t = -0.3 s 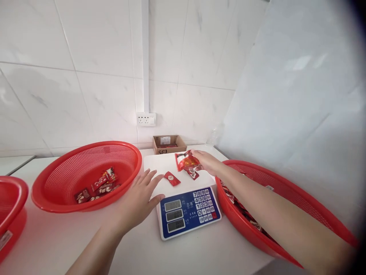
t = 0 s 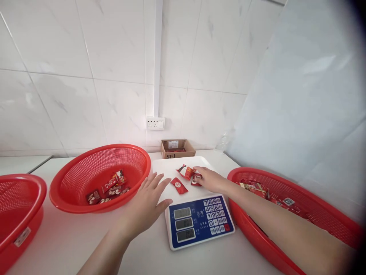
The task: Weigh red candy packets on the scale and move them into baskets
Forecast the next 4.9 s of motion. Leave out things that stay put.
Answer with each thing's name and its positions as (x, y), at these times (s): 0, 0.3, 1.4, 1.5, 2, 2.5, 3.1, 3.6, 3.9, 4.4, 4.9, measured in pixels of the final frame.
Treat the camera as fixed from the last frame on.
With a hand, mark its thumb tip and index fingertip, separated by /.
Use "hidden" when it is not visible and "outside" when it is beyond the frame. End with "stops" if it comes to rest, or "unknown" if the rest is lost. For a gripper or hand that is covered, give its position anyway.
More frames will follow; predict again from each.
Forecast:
dark red candy packet: hidden hidden hidden hidden hidden hidden hidden (205, 186) (191, 187) (186, 192) (184, 191)
long red candy packet: hidden hidden hidden hidden hidden hidden (282, 197) (209, 173) (199, 169) (197, 175) (195, 186)
left hand: (170, 200)/(170, 180) (170, 201)/(171, 182) (172, 199)/(171, 182) (173, 199)/(172, 182) (174, 200)/(172, 184) (172, 198)/(171, 183) (172, 199)/(172, 184) (174, 204)/(176, 187) (185, 212)/(185, 192) (190, 218)/(189, 195) (192, 217)/(189, 195)
right hand: (195, 177)/(193, 167) (191, 183)/(187, 169) unknown

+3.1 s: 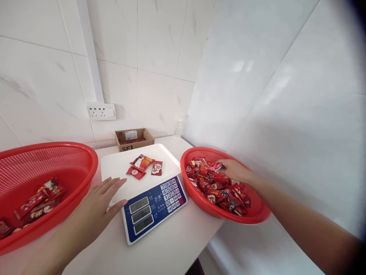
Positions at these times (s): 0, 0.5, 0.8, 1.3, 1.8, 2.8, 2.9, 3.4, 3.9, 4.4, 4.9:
dark red candy packet: hidden (156, 174) (143, 179) (139, 185) (137, 185) (139, 180) stops
long red candy packet: (216, 166) (163, 160) (154, 158) (152, 165) (149, 176) stops
small red candy packet: hidden hidden hidden hidden hidden hidden hidden hidden (202, 177) (169, 156) (154, 164)
left hand: (123, 198)/(124, 180) (124, 203)/(128, 183) (136, 207)/(137, 185) (141, 211)/(143, 187) (144, 209)/(142, 187) (106, 181)/(111, 171) (103, 180)/(107, 171) (113, 182)/(113, 174) (113, 183)/(115, 176) (111, 184)/(115, 177) (106, 184)/(112, 176)
right hand: (217, 169)/(217, 171) (159, 168)/(156, 167) (154, 164)/(150, 167) (154, 170)/(148, 170) (155, 185)/(147, 184) (206, 179)/(207, 179) (213, 186)/(211, 185) (217, 192)/(216, 192) (205, 182)/(202, 183) (163, 161)/(167, 162) (154, 177)/(149, 173)

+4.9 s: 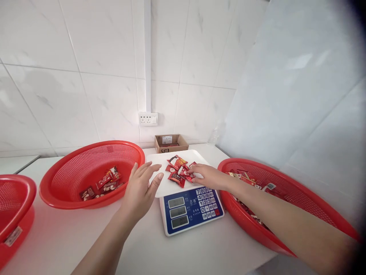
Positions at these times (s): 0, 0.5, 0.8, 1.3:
small red candy packet: (192, 167) (189, 171) (184, 170) (190, 174)
right hand: (192, 179)/(187, 174) (188, 179)/(182, 170) (177, 178)/(174, 162) (191, 179)/(188, 160)

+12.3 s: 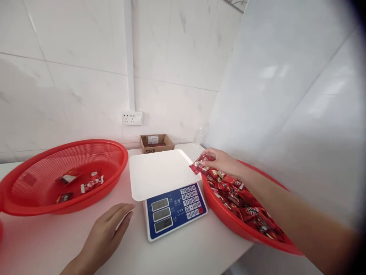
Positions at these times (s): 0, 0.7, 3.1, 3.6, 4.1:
red candy packet with white label: (197, 166) (165, 170) stops
small dark red candy packet: (206, 160) (173, 175) (176, 173) stops
square red candy packet: hidden hidden (227, 186) (235, 188) (234, 186)
right hand: (201, 163)/(200, 157) (173, 171)/(170, 165) (232, 191)/(227, 187) (234, 187)/(243, 189) (234, 187)/(237, 188)

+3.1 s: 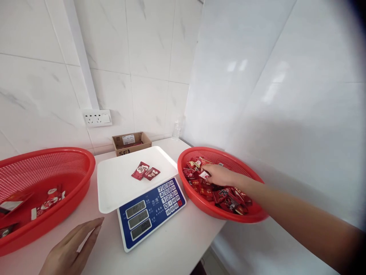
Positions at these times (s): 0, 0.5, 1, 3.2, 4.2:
square red candy packet: (205, 175) (212, 175) (211, 173) (153, 162) (153, 162)
right hand: (206, 179)/(202, 177) (208, 176)/(215, 176) (208, 176)/(211, 176) unknown

